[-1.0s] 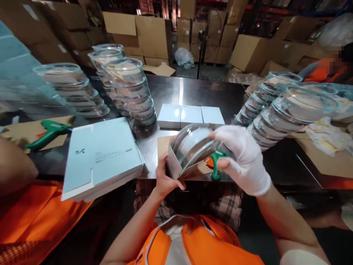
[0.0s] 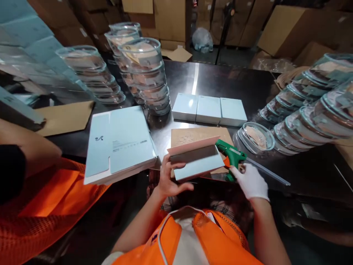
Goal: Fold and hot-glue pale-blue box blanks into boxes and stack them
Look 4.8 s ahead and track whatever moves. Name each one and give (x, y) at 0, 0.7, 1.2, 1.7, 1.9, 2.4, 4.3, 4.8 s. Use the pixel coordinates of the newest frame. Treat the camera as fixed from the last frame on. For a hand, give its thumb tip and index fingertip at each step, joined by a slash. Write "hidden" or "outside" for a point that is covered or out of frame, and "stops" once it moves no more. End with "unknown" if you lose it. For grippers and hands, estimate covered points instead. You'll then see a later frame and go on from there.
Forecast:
pale-blue cardboard box: (196, 160) (197, 173) (202, 179) (202, 182) (203, 180) (208, 182) (236, 103) (236, 107)
pale-blue cardboard box: (119, 141) (119, 141) (119, 141) (119, 141) (119, 141) (119, 141) (119, 141) (78, 96)
green hot glue gun: (231, 155) (264, 174) (256, 175) (250, 176) (240, 158) (230, 157) stops
left hand: (193, 189)/(181, 166) (192, 175)/(184, 166) (203, 181)/(198, 172) (197, 181)/(191, 172) (195, 179)/(189, 170) (199, 178)/(193, 169) unknown
right hand: (233, 165)/(239, 169) (243, 185)/(237, 183) unknown

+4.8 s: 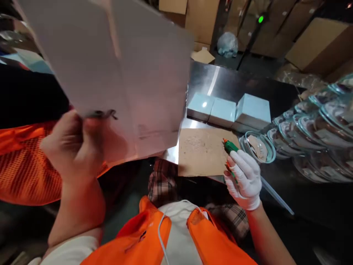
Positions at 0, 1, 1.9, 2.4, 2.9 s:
pale-blue cardboard box: (119, 77) (177, 195) (164, 174) (186, 183) (212, 193)
left hand: (107, 119)/(112, 124) (171, 202)/(174, 175) (161, 194)/(158, 175) unknown
right hand: (225, 172)/(226, 160) (187, 201)/(182, 198) (217, 202)/(214, 177) unknown

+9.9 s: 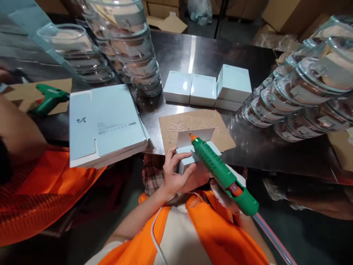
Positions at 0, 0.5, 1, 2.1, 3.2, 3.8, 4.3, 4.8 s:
pale-blue cardboard box: (194, 160) (193, 160) (191, 164) (190, 147) (205, 83) stops
pale-blue cardboard box: (105, 123) (105, 123) (105, 123) (105, 123) hidden (167, 184) (190, 161) (200, 168)
left hand: (192, 163)/(189, 157) (188, 165)/(185, 159) (183, 165)/(179, 157) (149, 128)/(156, 119) unknown

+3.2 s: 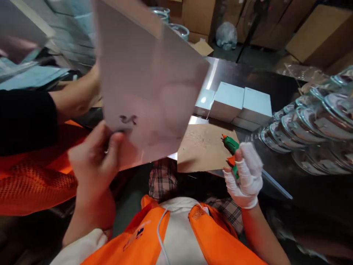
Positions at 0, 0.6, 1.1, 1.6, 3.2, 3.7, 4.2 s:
pale-blue cardboard box: hidden (175, 190) (202, 172) (210, 181) (201, 171) (202, 171) (203, 174)
green hot glue gun: (232, 149) (232, 149) (232, 149) (232, 149) (227, 179) (240, 155) (242, 154)
right hand: (225, 169)/(236, 155) (189, 213)/(181, 206) (214, 200)/(229, 164) (226, 181)/(236, 171) (215, 185)/(219, 186) (238, 157)/(231, 163) (217, 155)/(214, 148)

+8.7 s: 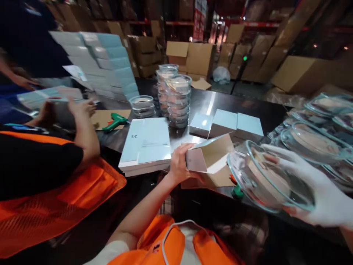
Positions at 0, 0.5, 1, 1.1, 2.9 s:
pale-blue cardboard box: (212, 160) (214, 167) (206, 171) (206, 171) (207, 189)
green hot glue gun: (237, 189) (237, 189) (237, 189) (237, 189) (222, 198)
round lidded glass container: (270, 178) (210, 167) (206, 168) hidden hidden
left hand: (206, 181)/(191, 147) (195, 188)/(193, 157) unknown
right hand: (274, 197)/(265, 157) (245, 150)/(244, 145) (222, 176)/(218, 168) (218, 168)/(227, 158) (214, 204)/(218, 210)

